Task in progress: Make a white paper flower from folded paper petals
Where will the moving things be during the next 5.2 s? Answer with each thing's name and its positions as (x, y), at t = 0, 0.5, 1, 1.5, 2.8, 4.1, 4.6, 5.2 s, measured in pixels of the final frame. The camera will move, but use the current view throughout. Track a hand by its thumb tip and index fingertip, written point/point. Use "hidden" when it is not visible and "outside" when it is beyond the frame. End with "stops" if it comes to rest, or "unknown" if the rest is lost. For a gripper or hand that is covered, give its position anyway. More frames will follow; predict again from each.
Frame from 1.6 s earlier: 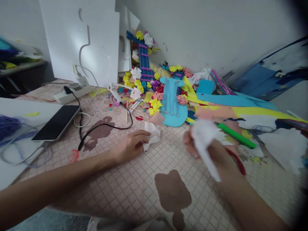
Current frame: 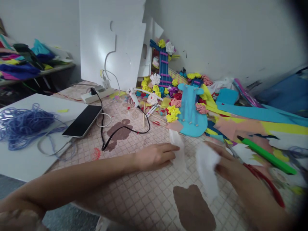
white paper piece: (207, 168) (182, 153) (186, 155) (182, 151) (180, 154) (180, 152) stops
white paper piece: (178, 150) (158, 123) (159, 130) stops
left hand: (172, 162)/(174, 161) (153, 137)/(164, 133) (173, 161)/(187, 160) (175, 157)/(178, 158) (171, 166)/(172, 168) (173, 162)/(174, 164) (172, 161)/(174, 163) (174, 163)/(176, 163)
right hand: (203, 151)/(201, 155) (186, 152)/(185, 137) (188, 150)/(187, 137) (190, 173)/(184, 155) (189, 170)/(188, 172) (184, 166)/(185, 169) (184, 166)/(185, 169) (185, 167)/(183, 168)

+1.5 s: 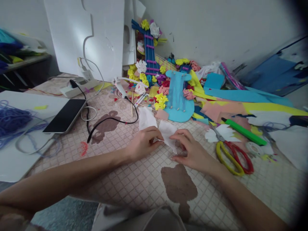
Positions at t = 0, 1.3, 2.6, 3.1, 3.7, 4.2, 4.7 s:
left hand: (161, 142)/(164, 142) (158, 151)/(159, 152) (160, 147)/(161, 148) (160, 146)/(162, 147) (162, 147)/(164, 148) (163, 156)/(163, 148) (160, 148)/(162, 148)
right hand: (176, 155)/(171, 139) (174, 152)/(174, 154) (171, 150)/(172, 151) (170, 149)/(171, 151) (172, 150)/(169, 151) (169, 157)/(168, 151) (166, 155)/(168, 150)

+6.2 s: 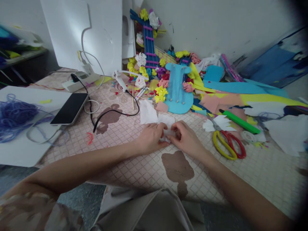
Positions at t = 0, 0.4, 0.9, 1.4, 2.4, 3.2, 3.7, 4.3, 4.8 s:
left hand: (167, 143)/(166, 132) (167, 143)/(167, 131) (167, 143)/(167, 132) (166, 139)/(162, 110) (161, 115)/(167, 101) (161, 139)/(163, 140) (160, 137)/(161, 140) (165, 139)/(162, 140) (165, 140)/(164, 140)
right hand: (169, 135)/(171, 131) (176, 124)/(175, 122) (167, 120)/(170, 119) (179, 117)/(182, 116) (181, 132)/(179, 128) (182, 138)/(175, 139) (179, 140)/(178, 143) (173, 142)/(173, 143) (173, 140)/(175, 142)

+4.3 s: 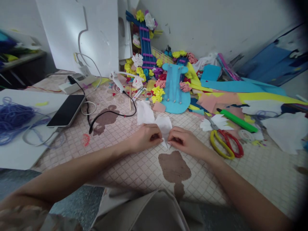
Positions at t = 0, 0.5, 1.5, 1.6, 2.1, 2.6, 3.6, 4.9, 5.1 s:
left hand: (162, 139)/(159, 141) (162, 141)/(161, 140) (162, 140)/(161, 140) (162, 140)/(161, 140) (162, 140)/(162, 139) (166, 149)/(163, 140) (165, 144)/(168, 145) (168, 144)/(169, 145) (169, 146)/(171, 147)
right hand: (170, 142)/(170, 144) (170, 140)/(172, 142) (169, 141)/(171, 143) (169, 141)/(171, 142) (169, 140)/(170, 140) (170, 146)/(168, 143) (169, 143)/(169, 140) (180, 139)/(173, 137) (179, 141)/(173, 138)

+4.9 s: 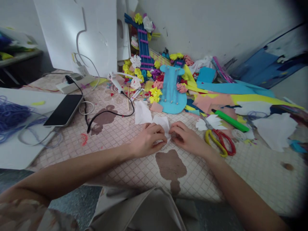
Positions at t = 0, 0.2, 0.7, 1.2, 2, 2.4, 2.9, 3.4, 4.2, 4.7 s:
white paper piece: (163, 126) (162, 125) (162, 126) (162, 128) (161, 127) (165, 132) (158, 132) stops
left hand: (164, 142)/(166, 143) (165, 144)/(167, 146) (162, 137)/(159, 138) (163, 149)/(164, 141) (163, 146)/(160, 146) (152, 134)/(153, 136) (138, 137)/(144, 138) (148, 140)/(147, 142) (143, 135)/(146, 136) (144, 139)/(145, 140)
right hand: (176, 138)/(169, 136) (176, 140)/(170, 137) (168, 140)/(167, 137) (169, 138)/(168, 138) (168, 122)/(169, 121) (179, 136)/(179, 136) (179, 141)/(175, 141) (174, 140)/(169, 140) (169, 140)/(166, 139) (169, 142)/(165, 143)

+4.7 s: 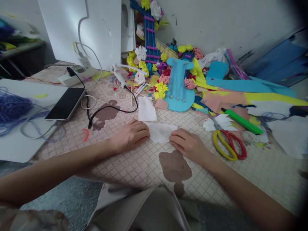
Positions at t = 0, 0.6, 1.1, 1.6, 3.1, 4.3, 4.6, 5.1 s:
left hand: (148, 137)/(149, 138) (148, 135)/(148, 137) (148, 134)/(148, 136) (148, 134)/(147, 136) (150, 134)/(152, 133) (140, 122)/(141, 122) (146, 122)/(145, 125) (146, 127)/(148, 124)
right hand: (173, 142)/(169, 142) (172, 139)/(171, 141) (171, 138)/(172, 140) (171, 137)/(172, 140) (169, 137)/(170, 137) (179, 128)/(178, 128) (177, 130)/(175, 129) (174, 130)/(174, 128)

